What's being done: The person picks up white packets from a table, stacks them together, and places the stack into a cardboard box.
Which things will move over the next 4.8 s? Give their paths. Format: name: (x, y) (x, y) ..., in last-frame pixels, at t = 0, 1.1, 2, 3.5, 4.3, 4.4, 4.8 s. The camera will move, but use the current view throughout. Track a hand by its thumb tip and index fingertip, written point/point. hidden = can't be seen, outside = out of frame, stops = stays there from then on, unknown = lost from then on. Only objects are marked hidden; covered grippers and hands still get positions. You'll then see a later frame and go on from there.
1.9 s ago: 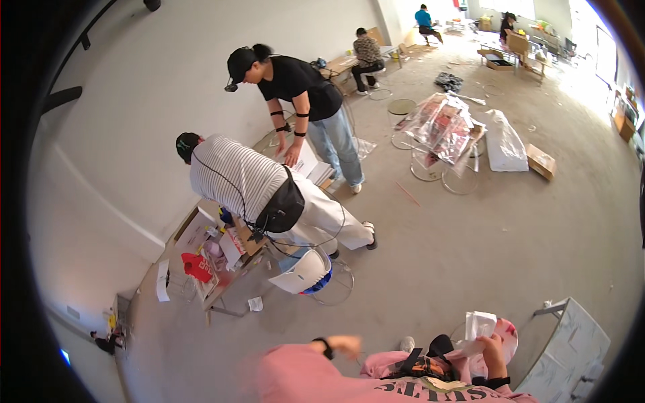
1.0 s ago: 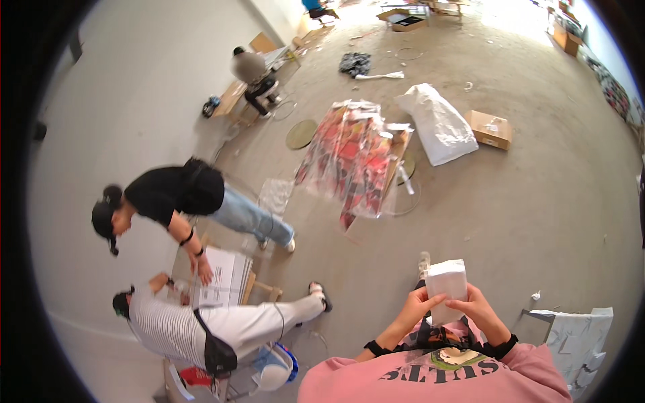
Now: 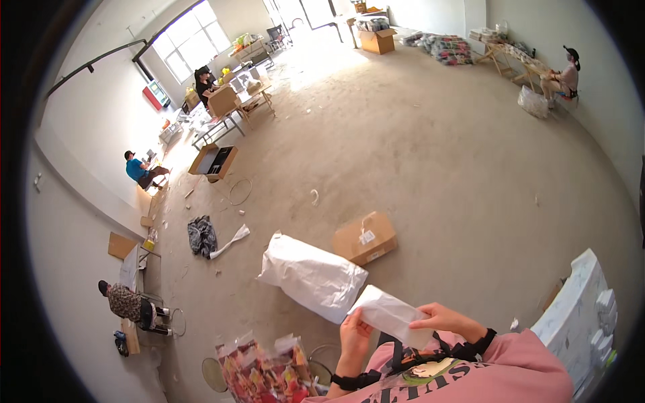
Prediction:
stack of white packets: (391, 315) (321, 130) (239, 136) (155, 200) (145, 203) (138, 210) (120, 239)
left hand: (358, 311)/(362, 307) (304, 142)/(306, 143) (227, 146)/(229, 147) (152, 210)/(153, 212) (137, 207)/(140, 208) (135, 216)/(137, 217) (118, 240)/(120, 243)
right hand: (411, 327)/(409, 324) (333, 118)/(334, 126) (248, 126)/(251, 130) (156, 190)/(157, 193) (150, 194)/(151, 196) (149, 198)/(150, 199) (137, 205)/(138, 206)

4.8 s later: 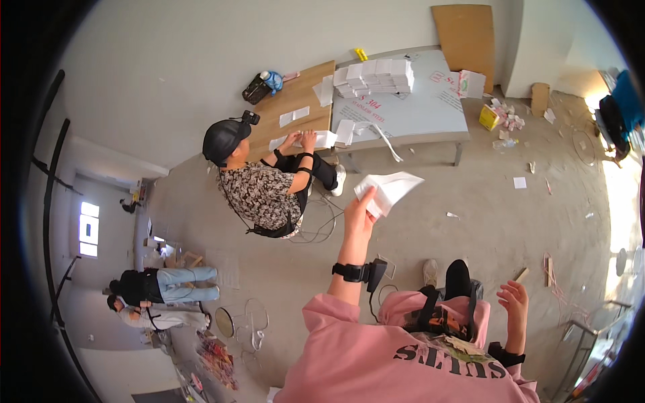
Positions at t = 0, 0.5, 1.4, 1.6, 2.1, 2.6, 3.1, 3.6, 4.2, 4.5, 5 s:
stack of white packets: (386, 191) (367, 136) (335, 109) (331, 102) (360, 73) (468, 90) (571, 160) (600, 140) (604, 116) (607, 120) (603, 127)
left hand: (373, 192)/(374, 189) (347, 129)/(349, 132) (326, 112)/(331, 110) (326, 106)/(331, 104) (361, 69)/(365, 75) (465, 76)/(469, 82) (573, 149)/(574, 152) (579, 141)/(582, 144) (602, 116)/(601, 111) (607, 116)/(604, 113) (605, 125)/(601, 124)
right hand: (507, 292)/(509, 282) (506, 158)/(503, 155) (425, 89)/(427, 91) (421, 84)/(422, 87) (412, 68)/(406, 82) (490, 88)/(466, 93) (581, 176)/(568, 162) (613, 146)/(613, 150) (610, 123)/(605, 118) (612, 128)/(606, 124) (610, 134)/(605, 132)

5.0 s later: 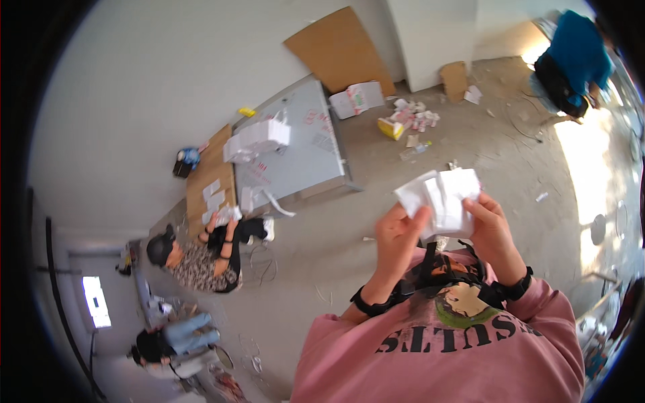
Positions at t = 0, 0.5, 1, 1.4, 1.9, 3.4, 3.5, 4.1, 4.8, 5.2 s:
stack of white packets: (441, 201) (446, 211) (444, 212) (478, 209) (517, 214) (614, 230) (617, 238) (632, 247) (637, 204) (609, 208)
left hand: (428, 212)/(430, 201) (435, 213)/(439, 212) (420, 212)/(423, 207) (470, 212)/(469, 208) (518, 224)/(517, 216) (601, 227)/(602, 223) (608, 231)/(604, 230) (632, 245)/(626, 245) (636, 216)/(631, 214) (612, 231)/(606, 232)
right hand: (470, 201)/(461, 195) (474, 202)/(464, 193) (489, 209)/(475, 195) (499, 214)/(493, 206) (524, 236)/(520, 220) (624, 238)/(623, 232) (628, 247)/(627, 241) (637, 255)/(636, 248) (642, 203)/(638, 197) (616, 190)/(607, 187)

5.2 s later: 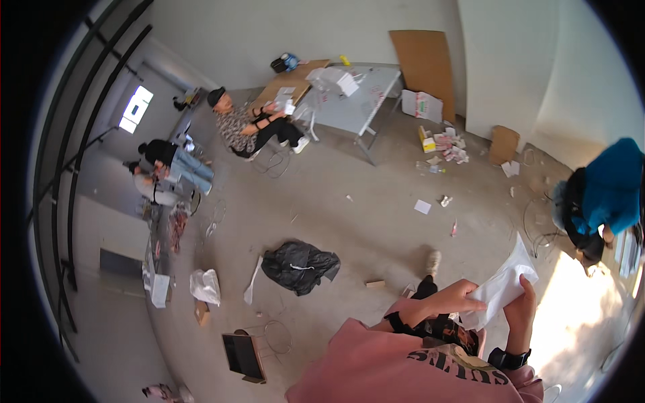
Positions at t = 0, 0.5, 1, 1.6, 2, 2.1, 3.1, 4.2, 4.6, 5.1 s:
stack of white packets: (501, 285) (394, 211) (312, 165) (276, 124) (307, 120) (309, 119) (305, 105) (321, 130) stops
few flat white packets: hidden hidden hidden (305, 101) (305, 101) (305, 101) (305, 101) (305, 101) (305, 101) (316, 91)
left hand: (484, 307)/(480, 306) (382, 225)/(387, 228) (310, 160)/(316, 162) (274, 124)/(277, 125) (304, 118)/(307, 121) (307, 116)/(310, 119) (304, 103)/(305, 106) (322, 128)/(324, 134) (323, 133)/(324, 132) (325, 128)/(322, 130)
right hand: (524, 278)/(516, 268) (406, 198)/(404, 194) (353, 151)/(350, 154) (360, 98)/(358, 100) (357, 92)/(357, 94) (354, 92)/(355, 94) (351, 104)/(355, 108) (345, 111)/(347, 115) (346, 115)/(349, 118) (348, 118)/(351, 123)

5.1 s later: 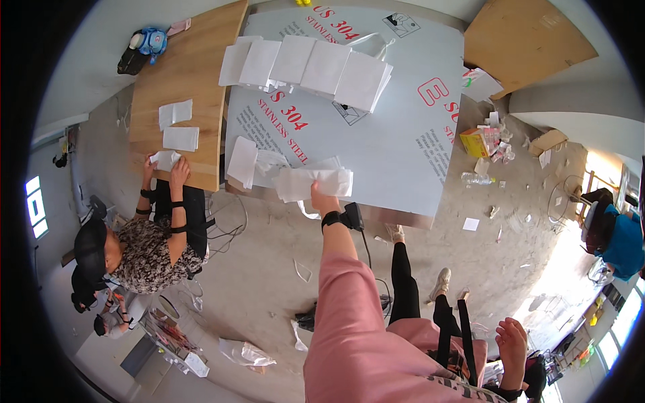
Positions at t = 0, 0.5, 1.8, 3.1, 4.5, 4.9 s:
stack of white packets: (314, 183) (311, 177) (530, 355) outside stops
left hand: (329, 183)/(319, 183) (328, 181)/(317, 179) (515, 368)/(521, 353) outside/(530, 400) outside/(531, 399) outside
right hand: (512, 325)/(508, 320) (508, 319)/(505, 315) (552, 347)/(544, 335) outside outside outside

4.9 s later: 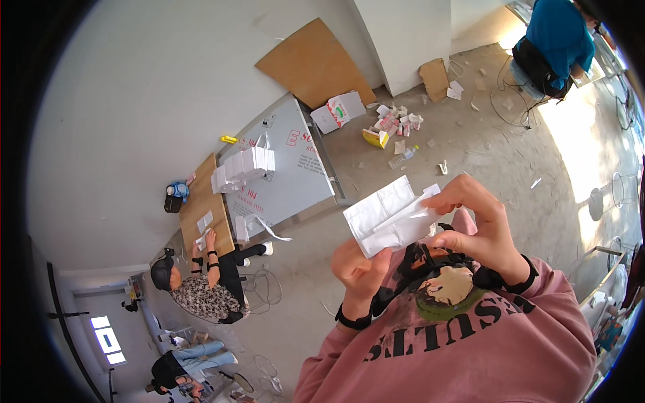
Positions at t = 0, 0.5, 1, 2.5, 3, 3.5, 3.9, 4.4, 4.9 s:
stack of white packets: (391, 218) (393, 233) (393, 226) (407, 237) (407, 255) (416, 254) (390, 250) (394, 236) (426, 212)
left hand: (384, 245)/(384, 237) (359, 256)/(367, 233) (383, 255)/(380, 238) (402, 264)/(400, 251) (400, 257)/(390, 246) (406, 275)/(406, 262) (378, 245)/(372, 230) (367, 227)/(375, 214) (361, 200)/(382, 191)
right hand: (431, 242)/(432, 207) (442, 269)/(440, 258) (444, 246)/(445, 231) (440, 246)/(432, 222) (455, 282)/(448, 270) (453, 258)/(441, 234) (467, 267)/(447, 229) (434, 213)/(410, 180) (436, 214)/(422, 200)

